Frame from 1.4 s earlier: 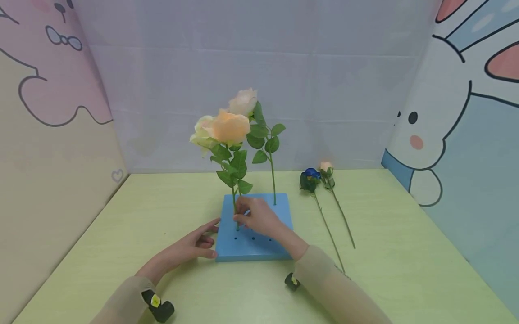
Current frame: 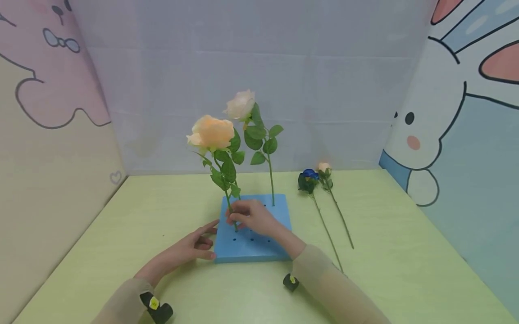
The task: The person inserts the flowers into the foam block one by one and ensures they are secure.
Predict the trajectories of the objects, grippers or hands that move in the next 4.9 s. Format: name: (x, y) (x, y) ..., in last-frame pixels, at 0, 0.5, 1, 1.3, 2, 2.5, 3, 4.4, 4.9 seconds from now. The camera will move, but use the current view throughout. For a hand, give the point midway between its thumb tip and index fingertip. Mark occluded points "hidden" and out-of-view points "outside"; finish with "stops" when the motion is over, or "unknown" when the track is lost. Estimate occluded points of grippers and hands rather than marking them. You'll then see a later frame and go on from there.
right hand: (226, 218) (226, 220) (228, 221) (226, 218) (271, 192) (301, 193) (314, 205) (315, 216) (316, 215)

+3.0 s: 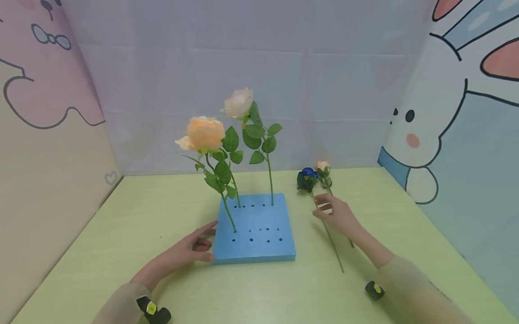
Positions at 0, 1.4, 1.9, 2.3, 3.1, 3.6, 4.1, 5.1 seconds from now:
blue rose: (316, 204) (316, 205) (315, 204) (314, 204) (313, 200) (317, 187) (311, 168) (276, 154)
right hand: (313, 205) (315, 215) (316, 215) (316, 215) (315, 221) (317, 208) (310, 201) (273, 198)

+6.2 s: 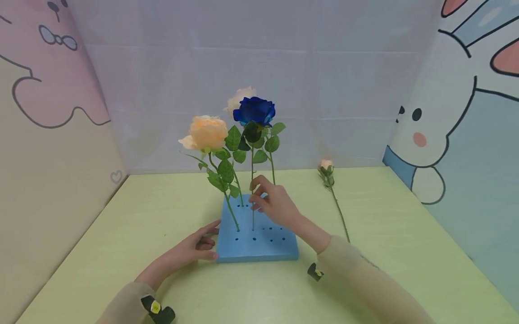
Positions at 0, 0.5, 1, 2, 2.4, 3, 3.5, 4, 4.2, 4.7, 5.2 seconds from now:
blue rose: (252, 154) (249, 158) (246, 161) (248, 164) stops
right hand: (249, 195) (246, 199) (246, 202) (247, 207) (248, 209) (248, 210) (247, 210) (247, 211) (247, 211) (247, 211) (244, 206)

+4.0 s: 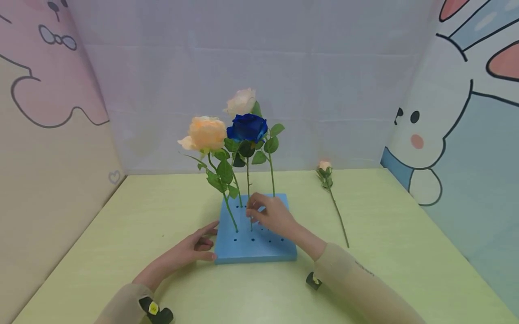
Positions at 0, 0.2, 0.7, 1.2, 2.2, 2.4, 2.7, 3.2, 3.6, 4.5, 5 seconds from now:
right hand: (245, 211) (246, 211) (246, 211) (243, 207) (269, 194) (279, 194) (294, 196) (317, 203) (327, 211) (333, 215) (334, 214)

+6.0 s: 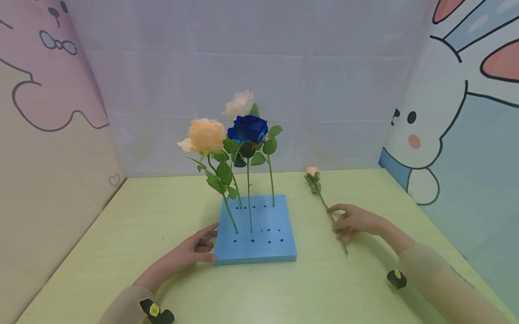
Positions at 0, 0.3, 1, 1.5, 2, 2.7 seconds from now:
small peach rosebud: (324, 202) (320, 202) (305, 170) (295, 155) (283, 156) hidden
right hand: (329, 219) (325, 222) (306, 211) (292, 203) (279, 202) unknown

